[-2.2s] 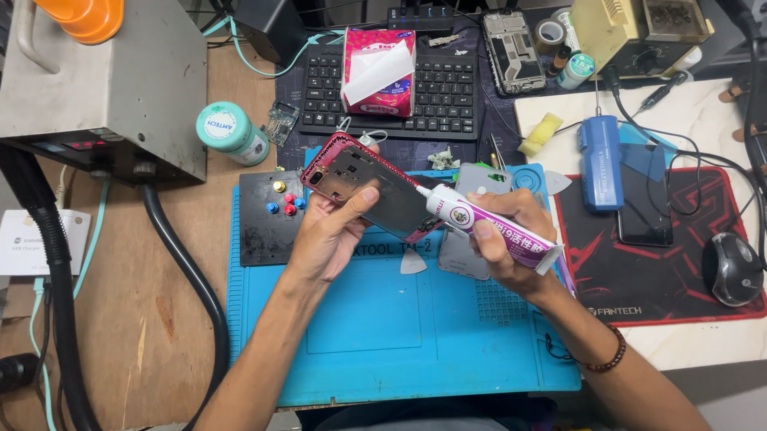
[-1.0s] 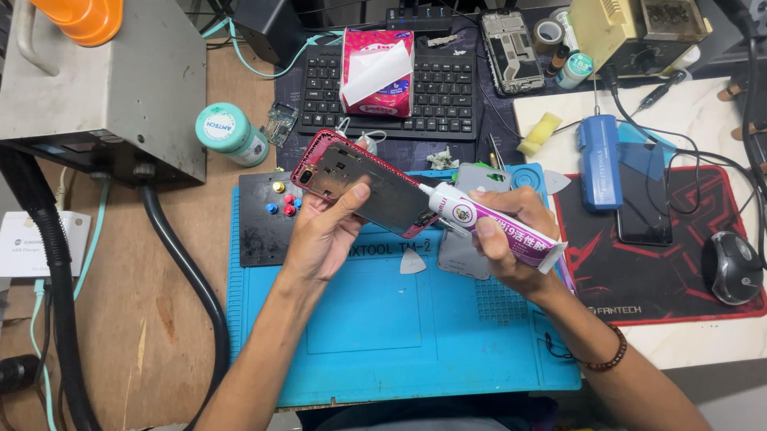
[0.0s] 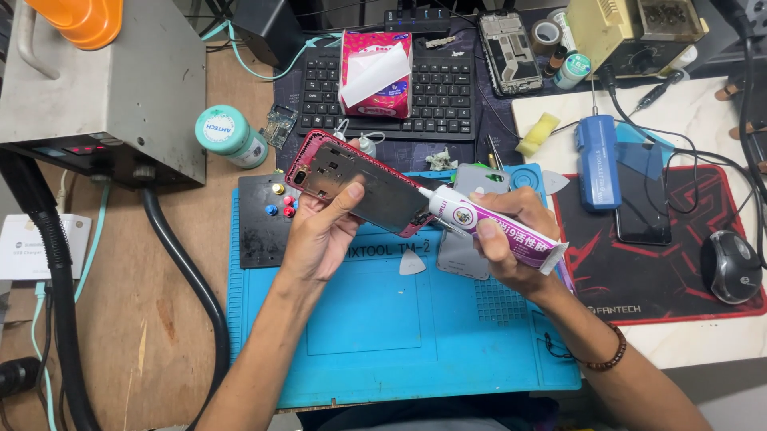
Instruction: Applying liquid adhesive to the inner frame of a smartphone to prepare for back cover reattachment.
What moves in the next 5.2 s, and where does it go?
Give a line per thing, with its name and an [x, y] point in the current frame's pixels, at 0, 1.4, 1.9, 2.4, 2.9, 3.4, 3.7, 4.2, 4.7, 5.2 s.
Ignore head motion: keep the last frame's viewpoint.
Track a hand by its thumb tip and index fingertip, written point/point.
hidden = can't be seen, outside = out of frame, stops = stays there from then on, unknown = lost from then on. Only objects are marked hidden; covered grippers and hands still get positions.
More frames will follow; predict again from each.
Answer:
red smartphone frame: [362, 184] [349, 194] [346, 198] [347, 201] [347, 200] [347, 201] [345, 200] stops
purple and white adhesive tube: [495, 229] [487, 214] [491, 232] stops
left hand: [358, 190]/[350, 160] [395, 199]/[378, 165] [387, 204]/[373, 161] [394, 208]/[382, 168] [393, 208]/[381, 167] [389, 208]/[378, 173] [392, 208]/[379, 169] [389, 207]/[376, 169] stops
right hand: [483, 216]/[477, 200] [502, 213]/[481, 188] [473, 231]/[475, 206] [466, 229]/[466, 201] [462, 230]/[462, 202] [465, 229]/[464, 202] [467, 229]/[465, 203] [470, 229]/[468, 203] [474, 232]/[471, 206] [478, 228]/[475, 204]

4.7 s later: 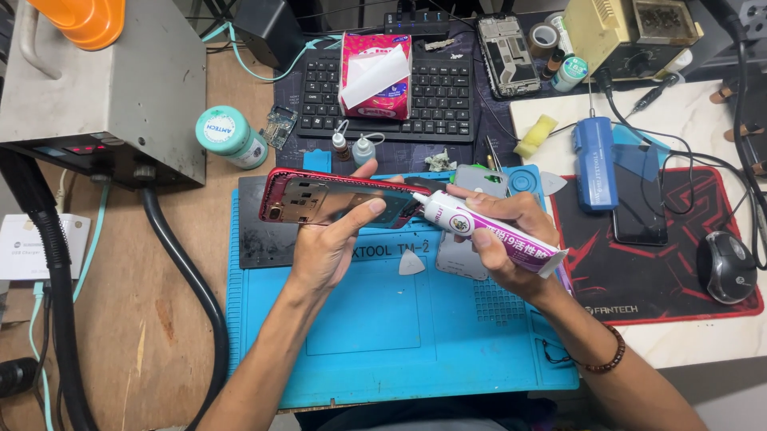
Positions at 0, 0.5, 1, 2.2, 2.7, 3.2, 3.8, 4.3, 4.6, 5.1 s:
red smartphone frame: [343, 200] [341, 198] [339, 197] [337, 195] [334, 195] [332, 193] [330, 193] [329, 192] [335, 190] [372, 191]
purple and white adhesive tube: [490, 232] [492, 233] [494, 230] [497, 230] [497, 230] [496, 231] [496, 230] [492, 233] [503, 219] [504, 174]
left hand: [389, 207]/[375, 167] [386, 206]/[371, 168] [384, 205]/[370, 161] [378, 202]/[362, 156] [375, 202]/[360, 155] [373, 200]/[357, 156] [370, 199]/[354, 151] [368, 197]/[353, 150] [369, 195]/[355, 148] [404, 252]/[390, 173]
right hand: [474, 231]/[471, 205] [477, 228]/[474, 204] [474, 230]/[471, 204] [476, 227]/[475, 203] [479, 224]/[478, 201] [476, 226]/[476, 203] [477, 227]/[478, 205] [472, 228]/[473, 208] [492, 228]/[492, 187] [443, 199]/[500, 138]

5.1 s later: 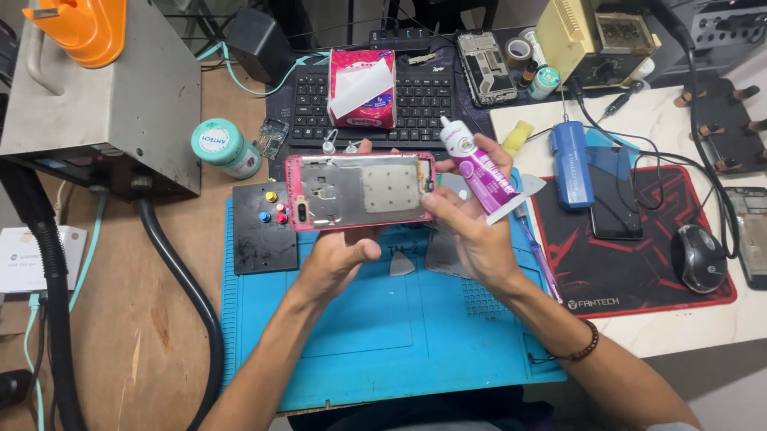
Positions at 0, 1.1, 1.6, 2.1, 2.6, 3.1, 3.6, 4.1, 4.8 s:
red smartphone frame: [361, 192] [388, 241] [387, 240] [388, 241] [386, 240] stops
purple and white adhesive tube: [482, 171] [485, 216] [476, 221] [477, 223] stops
left hand: [392, 247]/[377, 176] [372, 203]/[426, 202] [368, 195]/[432, 213] [369, 193]/[434, 219] [365, 192]/[431, 217] [362, 191]/[430, 214] [360, 191]/[430, 213] [358, 193]/[426, 202] [357, 193]/[425, 199]
right hand: [427, 196]/[478, 139] [473, 216]/[473, 180] [462, 220]/[461, 198] [463, 222]/[459, 199] [464, 219]/[461, 197] [465, 215]/[461, 195] [467, 215]/[465, 197] stops

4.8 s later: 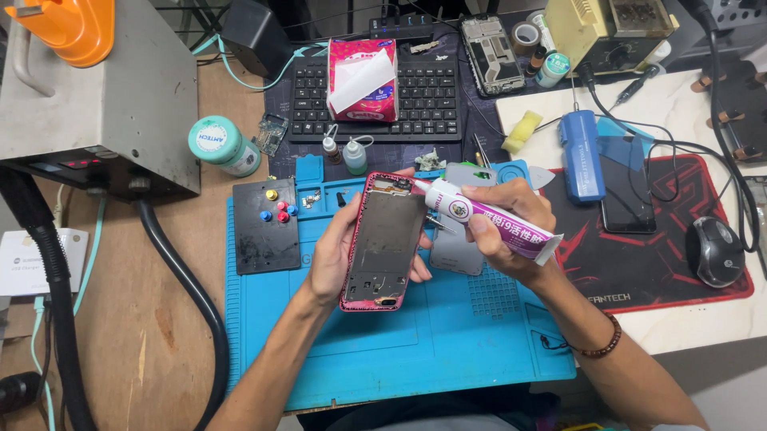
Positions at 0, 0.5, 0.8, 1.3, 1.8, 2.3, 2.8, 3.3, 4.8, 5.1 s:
left hand: [357, 195]/[428, 199] [356, 195]/[423, 186] [354, 194]/[420, 181] [352, 191]/[422, 189] [350, 193]/[420, 182] [351, 194]/[419, 180] [351, 192]/[422, 186] [351, 194]/[423, 203] stops

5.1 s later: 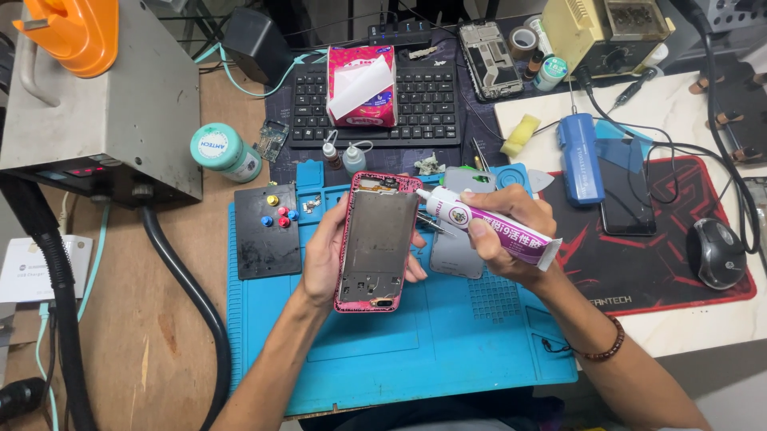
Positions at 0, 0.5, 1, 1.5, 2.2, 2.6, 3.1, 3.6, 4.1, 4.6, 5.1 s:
red smartphone frame: [378, 243] [380, 243] [374, 241] [373, 241] [372, 242] [371, 241] [366, 236] [381, 217] [386, 230] stops
purple and white adhesive tube: [489, 226] [489, 226] [499, 219] [492, 222] [491, 225] [489, 226] [501, 213] [484, 198] [479, 221] stops
left hand: [350, 199]/[419, 211] [352, 201]/[420, 214] [345, 196]/[416, 209] [343, 197]/[411, 213] [341, 195]/[410, 210] [342, 195]/[410, 209] [333, 190]/[401, 204] [381, 207]/[383, 188] [394, 223]/[393, 202] stops
right hand: [475, 214]/[469, 200] [475, 215]/[469, 202] [492, 207]/[486, 188] [478, 208]/[475, 191] [475, 212]/[471, 197] [475, 214]/[471, 199] [487, 202]/[478, 179] [470, 196]/[464, 170] [464, 217]/[464, 193] stops

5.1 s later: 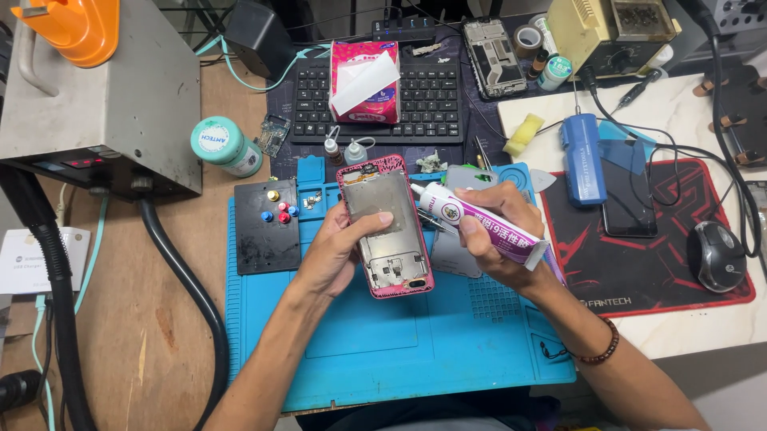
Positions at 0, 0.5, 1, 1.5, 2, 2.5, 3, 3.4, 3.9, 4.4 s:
red smartphone frame: [385, 226] [386, 226] [383, 224] [380, 221] [376, 218] [373, 215] [368, 211] [363, 209] [358, 205] [351, 201]
purple and white adhesive tube: [481, 224] [481, 223] [479, 227] [477, 228] [474, 230] [472, 234] [469, 236] [469, 239] [466, 242] [467, 245]
left hand: [393, 216]/[391, 197] [394, 218]/[393, 198] [392, 214]/[390, 196] [388, 209]/[385, 191] [383, 208]/[379, 188] [378, 206]/[375, 186] [374, 201]/[370, 182] [367, 198]/[364, 179] [360, 194]/[355, 177] [351, 188]/[345, 174]
right hand: [470, 213]/[470, 192] [472, 212]/[471, 191] [466, 216]/[464, 196] [464, 218]/[462, 200] [461, 221]/[459, 203] [459, 225]/[457, 207] [455, 229]/[455, 211] [455, 231]/[454, 214] [453, 235]/[451, 218] [454, 238]/[450, 221]

